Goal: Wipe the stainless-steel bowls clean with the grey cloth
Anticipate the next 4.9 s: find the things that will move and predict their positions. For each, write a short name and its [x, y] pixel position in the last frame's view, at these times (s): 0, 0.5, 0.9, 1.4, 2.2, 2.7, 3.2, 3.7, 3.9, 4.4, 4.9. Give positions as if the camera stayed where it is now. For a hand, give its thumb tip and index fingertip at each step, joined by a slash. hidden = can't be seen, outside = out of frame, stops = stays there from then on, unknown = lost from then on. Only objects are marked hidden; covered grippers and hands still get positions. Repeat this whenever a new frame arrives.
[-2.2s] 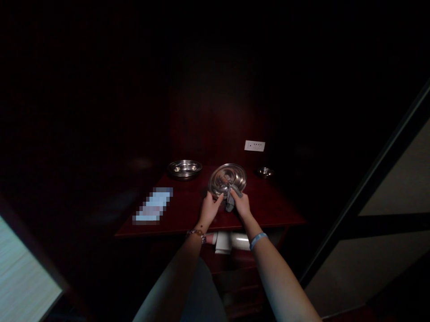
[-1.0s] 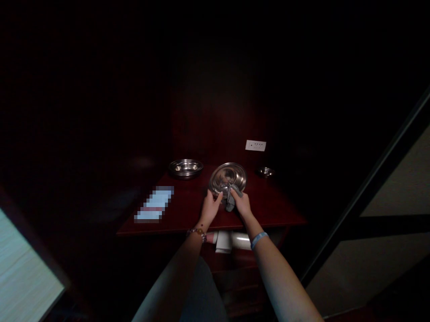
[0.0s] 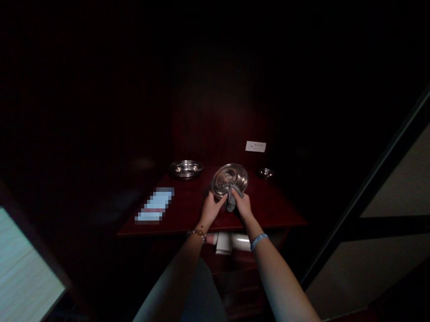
left hand: [225, 196]/[220, 189] [222, 195]/[220, 191] [217, 190]/[215, 186] [221, 193]/[216, 186] [220, 195]/[214, 186] [221, 195]/[215, 185] [224, 196]/[220, 187] [216, 190]/[215, 184] [225, 195]/[219, 187] [221, 193]/[217, 186] [225, 196]/[219, 187]

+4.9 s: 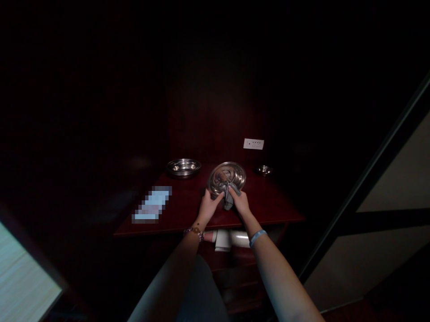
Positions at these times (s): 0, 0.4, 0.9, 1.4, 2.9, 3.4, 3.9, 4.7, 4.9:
left hand: [223, 194]/[217, 186] [221, 193]/[216, 182] [223, 193]/[217, 184] [219, 191]/[210, 178] [216, 189]/[212, 182] [217, 189]/[215, 185] [222, 192]/[218, 185] [214, 188]/[209, 177] [221, 190]/[216, 180]

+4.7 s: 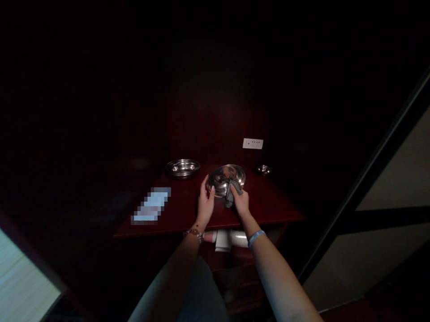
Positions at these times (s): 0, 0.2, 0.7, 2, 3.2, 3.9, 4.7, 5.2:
grey cloth: [232, 191] [230, 194] [231, 192] [240, 184] [225, 195] [220, 191] [245, 185] [245, 182]
left hand: [214, 188]/[208, 177] [220, 190]/[215, 180] [214, 188]/[208, 177] [217, 192]/[211, 183] [215, 192]/[215, 185] [214, 193]/[214, 188] [210, 192]/[211, 189] [208, 192]/[209, 188]
right hand: [232, 186]/[231, 189] [230, 188]/[228, 189] [230, 186]/[229, 187] [238, 189]/[246, 182] [224, 196]/[221, 196] [224, 196]/[220, 187] [248, 191]/[248, 183] [246, 189]/[250, 180]

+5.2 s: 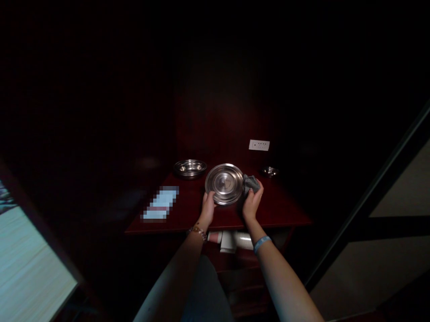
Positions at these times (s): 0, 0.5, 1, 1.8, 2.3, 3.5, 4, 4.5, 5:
grey cloth: [251, 183] [232, 194] stops
left hand: [214, 193]/[215, 189] [214, 191]/[213, 185] [219, 190]/[215, 182] [228, 192]/[226, 189] [215, 188]/[213, 185] [226, 192]/[223, 190] [221, 191]/[219, 190] [222, 190]/[217, 186] [223, 192]/[216, 185]
right hand: [252, 190]/[256, 181] [231, 192]/[230, 191] [227, 190]/[227, 189] [232, 189]/[230, 188] [230, 189]/[229, 187] [233, 188]/[231, 188] [229, 190]/[228, 189] stops

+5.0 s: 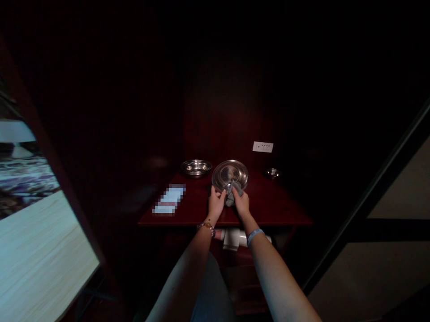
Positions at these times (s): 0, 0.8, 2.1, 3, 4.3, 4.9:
left hand: [227, 191]/[220, 184] [228, 190]/[225, 189] [227, 191]/[216, 182] [228, 191]/[220, 185] [227, 191]/[214, 182] [219, 188]/[210, 180]

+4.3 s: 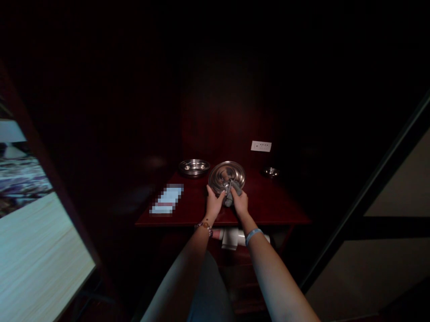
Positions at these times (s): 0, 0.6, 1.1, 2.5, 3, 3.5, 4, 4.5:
left hand: [226, 191]/[212, 181] [217, 188]/[208, 180] [226, 190]/[221, 186] [224, 190]/[217, 184] [225, 189]/[222, 187] [222, 189]/[218, 184] [217, 187]/[213, 182] [225, 191]/[222, 190]

